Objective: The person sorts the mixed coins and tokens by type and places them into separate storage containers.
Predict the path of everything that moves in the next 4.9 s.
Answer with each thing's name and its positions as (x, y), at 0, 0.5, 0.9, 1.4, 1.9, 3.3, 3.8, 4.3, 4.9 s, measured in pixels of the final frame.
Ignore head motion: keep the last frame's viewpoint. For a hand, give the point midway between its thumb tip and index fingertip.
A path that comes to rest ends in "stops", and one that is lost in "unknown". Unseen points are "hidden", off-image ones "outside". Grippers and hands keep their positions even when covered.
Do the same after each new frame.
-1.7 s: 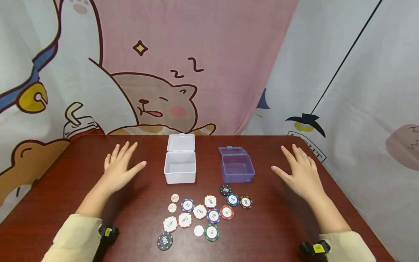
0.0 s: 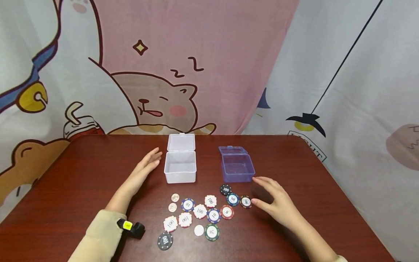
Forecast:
brown poker chip with white center: (245, 202) (245, 202) (245, 202) (245, 202) (246, 201) (238, 189) (228, 181) (216, 175) (206, 169)
left hand: (163, 155) (168, 156) (169, 157) stops
right hand: (257, 190) (251, 200) (251, 201) (250, 202) (249, 203) (242, 192) (231, 183) (220, 177) (209, 172)

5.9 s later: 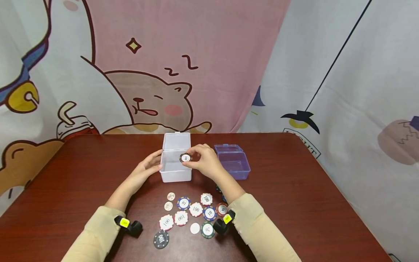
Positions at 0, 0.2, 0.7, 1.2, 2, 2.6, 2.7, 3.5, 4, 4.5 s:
brown poker chip with white center: (185, 158) (184, 158) (181, 159) (182, 169) stops
right hand: (189, 159) (187, 159) (184, 160) (184, 159) (192, 161) (200, 172) (201, 174) (214, 184) (222, 188) (225, 189)

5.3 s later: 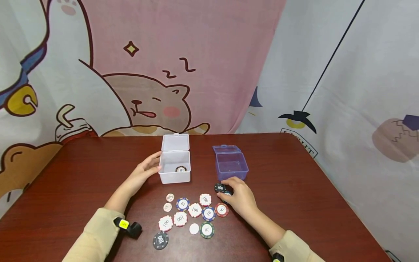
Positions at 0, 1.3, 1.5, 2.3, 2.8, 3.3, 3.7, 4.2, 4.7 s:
black 100 poker chip: (220, 188) (219, 187) (218, 186) (208, 180) (202, 175) (195, 168) (191, 164) (188, 159) (183, 159)
right hand: (224, 189) (222, 188) (222, 187) (211, 181) (205, 176) (199, 170) (195, 165) (191, 160) (185, 159)

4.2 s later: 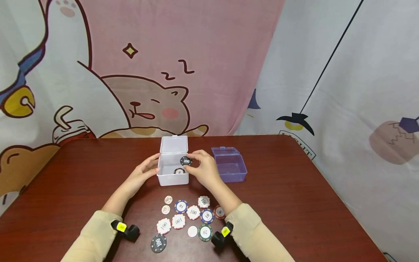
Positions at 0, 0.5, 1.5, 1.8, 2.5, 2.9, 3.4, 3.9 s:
black 100 poker chip: (186, 161) (181, 161) (182, 170) stops
right hand: (190, 162) (184, 161) (183, 162) (183, 162) (192, 167) (196, 173) (205, 183) (214, 190)

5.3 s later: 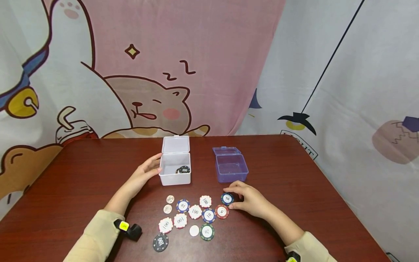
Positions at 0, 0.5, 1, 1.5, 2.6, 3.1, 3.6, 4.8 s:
teal-blue poker chip with white center: (227, 199) (227, 198) (228, 198) (225, 194) (202, 181) (195, 171) (189, 163) (181, 162)
right hand: (230, 200) (230, 200) (231, 201) (228, 197) (204, 183) (198, 173) (191, 164) (184, 162)

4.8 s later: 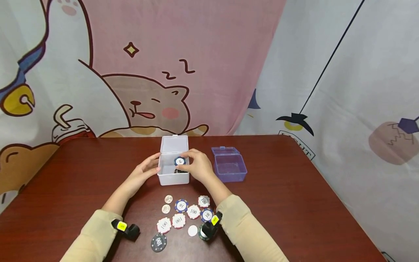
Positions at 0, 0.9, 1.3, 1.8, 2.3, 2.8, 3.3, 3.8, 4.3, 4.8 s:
teal-blue poker chip with white center: (179, 162) (180, 170) stops
right hand: (182, 162) (189, 165) (193, 175) (199, 187) (206, 197) (209, 200) (208, 202) (208, 204) (208, 203) (207, 199)

